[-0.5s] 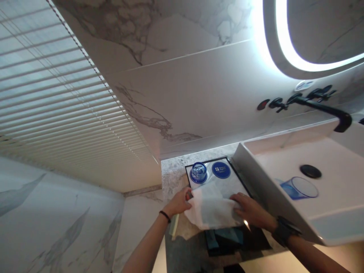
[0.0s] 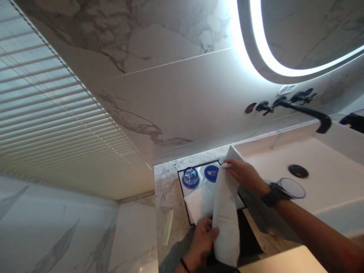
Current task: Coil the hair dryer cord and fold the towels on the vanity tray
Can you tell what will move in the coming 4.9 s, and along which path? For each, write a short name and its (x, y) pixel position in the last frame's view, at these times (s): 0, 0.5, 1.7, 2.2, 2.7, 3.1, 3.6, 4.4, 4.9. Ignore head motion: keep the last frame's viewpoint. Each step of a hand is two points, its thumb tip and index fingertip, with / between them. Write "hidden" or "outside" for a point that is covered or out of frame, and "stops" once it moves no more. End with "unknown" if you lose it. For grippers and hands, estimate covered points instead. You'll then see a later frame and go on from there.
white hand towel: (226, 216) (230, 209) (226, 197) (231, 198) (225, 196) (226, 196) (228, 198) (229, 198) (230, 199)
left hand: (221, 231)/(216, 230) (238, 227)/(235, 225) (219, 204)/(217, 194) (227, 206)/(234, 200) (217, 184)/(221, 181) (217, 189)/(209, 179) (219, 197)/(212, 183) (209, 210)/(204, 195) (227, 211)/(219, 200)
right hand: (229, 168)/(224, 163) (252, 240)/(238, 221) (236, 193)/(233, 199) (241, 183)/(243, 198) (237, 190)/(234, 190) (237, 191)/(235, 188) (239, 195)/(236, 191) (237, 195)/(240, 186) (235, 193)/(239, 188)

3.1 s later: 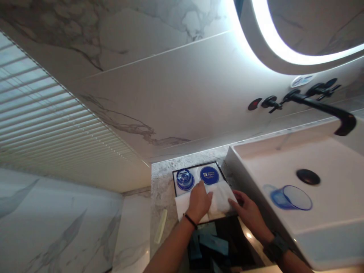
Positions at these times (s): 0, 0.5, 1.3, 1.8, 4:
pale yellow comb: (161, 226) (161, 226) (161, 226) (161, 226) outside
left hand: (210, 193)/(203, 182) (212, 201)/(207, 186) (199, 215)/(196, 198) (219, 217)/(212, 204) outside
right hand: (231, 198)/(231, 193) (233, 202)/(232, 196) (230, 201)/(236, 191) (229, 199)/(235, 192) (219, 241)/(223, 240)

